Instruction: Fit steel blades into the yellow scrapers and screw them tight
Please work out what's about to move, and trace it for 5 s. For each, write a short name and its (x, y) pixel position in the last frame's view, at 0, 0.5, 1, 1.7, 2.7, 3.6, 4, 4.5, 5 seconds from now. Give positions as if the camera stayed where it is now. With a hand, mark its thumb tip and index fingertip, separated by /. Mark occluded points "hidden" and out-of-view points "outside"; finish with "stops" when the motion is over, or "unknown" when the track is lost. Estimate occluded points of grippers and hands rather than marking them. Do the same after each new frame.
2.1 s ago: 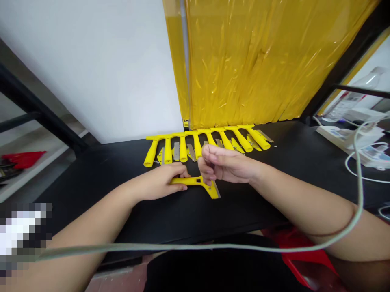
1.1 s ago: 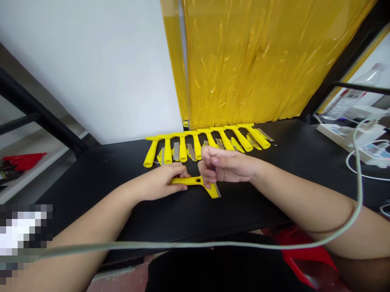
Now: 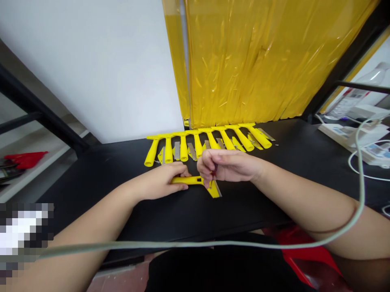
yellow scraper handle: (186, 180) (186, 180) (186, 181) (186, 180) (186, 176) (185, 176) (182, 177) (174, 174) (174, 173)
small red-handled screwdriver: (213, 174) (213, 173) (215, 169) (219, 151) (216, 160) (213, 158) (215, 155) (215, 165) (212, 159)
left hand: (188, 187)/(186, 183) (188, 187)/(186, 184) (189, 187)/(186, 184) (187, 186)/(185, 182) (188, 182)/(189, 178) (188, 182)/(192, 176) (182, 182)/(182, 179) (173, 180)/(169, 176) (178, 178)/(172, 174)
right hand: (214, 156)/(216, 170) (213, 158)/(213, 166) (214, 161)/(217, 170) (209, 157)/(215, 161) (206, 170)/(206, 169) (204, 171)/(205, 166) (208, 163)/(209, 162) (209, 175)/(208, 175) (202, 175)/(204, 161)

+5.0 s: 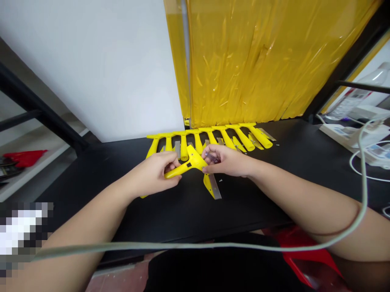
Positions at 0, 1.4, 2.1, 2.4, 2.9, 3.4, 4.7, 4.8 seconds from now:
yellow scraper handle: (174, 172) (170, 164) (193, 156) (237, 151) (249, 165) (226, 174) (204, 177) (204, 177)
steel scraper blade: (215, 186) (215, 186) (215, 186) (215, 186) (215, 186) (193, 185) (158, 191) (158, 190)
yellow blade clamp plate: (208, 184) (208, 184) (208, 184) (208, 184) (208, 184) (186, 185) (162, 195) (162, 194)
tiny silver screws: hidden (217, 177) (189, 178) (173, 178) stops
left hand: (178, 177)/(172, 173) (178, 164)/(168, 162) (195, 156)/(189, 158) (197, 187)/(196, 184) (200, 184)/(202, 171) (189, 175)/(193, 171) (172, 181)/(174, 179) (173, 181)/(173, 179)
right hand: (202, 175)/(204, 160) (212, 175)/(214, 174) (203, 166)/(200, 162) (257, 157)/(245, 150) (266, 164)/(263, 163) (239, 176)/(236, 173) (216, 179)/(214, 176) (216, 180)/(214, 175)

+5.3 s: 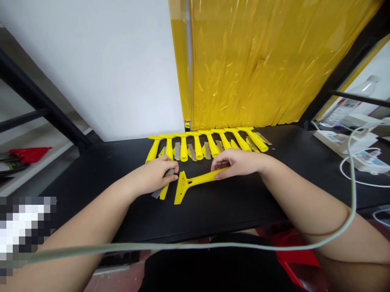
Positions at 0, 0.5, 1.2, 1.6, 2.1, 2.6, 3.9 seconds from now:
steel scraper blade: (161, 187) (157, 189) (120, 179) (135, 160) (139, 158) stops
yellow blade clamp plate: (165, 191) (162, 192) (127, 179) (141, 160) stops
left hand: (176, 176)/(175, 175) (172, 177)/(170, 178) (137, 167)/(136, 168) (149, 154)/(149, 152) (143, 153)/(142, 150) (148, 159)/(146, 153) (174, 173)/(179, 173)

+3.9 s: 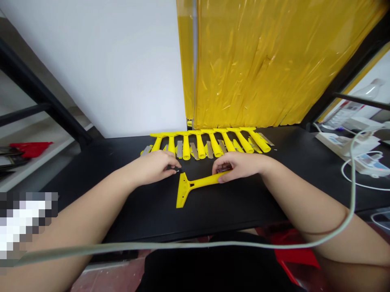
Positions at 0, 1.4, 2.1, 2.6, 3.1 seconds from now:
yellow scraper handle: (207, 181) (210, 181) (204, 147) (158, 127) hidden
left hand: (175, 171)/(181, 171) (142, 151)/(142, 149) (200, 159)/(203, 151) (162, 126)/(162, 131) unknown
right hand: (219, 183)/(216, 179) (223, 186)/(218, 179) (214, 151)/(210, 156) (219, 156)/(219, 153) (230, 181)/(224, 176)

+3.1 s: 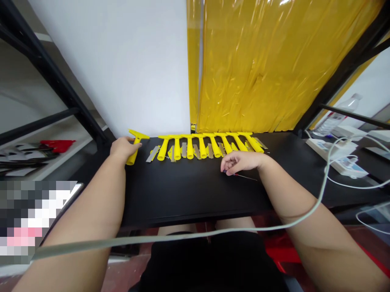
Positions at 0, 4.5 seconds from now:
right hand: (227, 176)/(222, 172) (277, 155)/(280, 155)

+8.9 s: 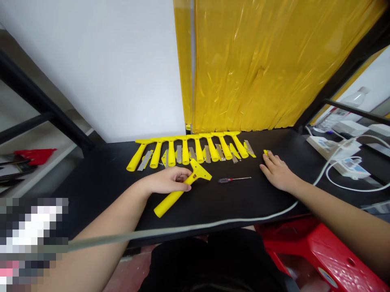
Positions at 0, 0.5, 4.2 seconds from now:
steel scraper blade: hidden (263, 167) (238, 180)
yellow blade clamp plate: (266, 153) (259, 166) (230, 180)
right hand: (260, 164)/(263, 156) (257, 182)/(256, 170) unknown

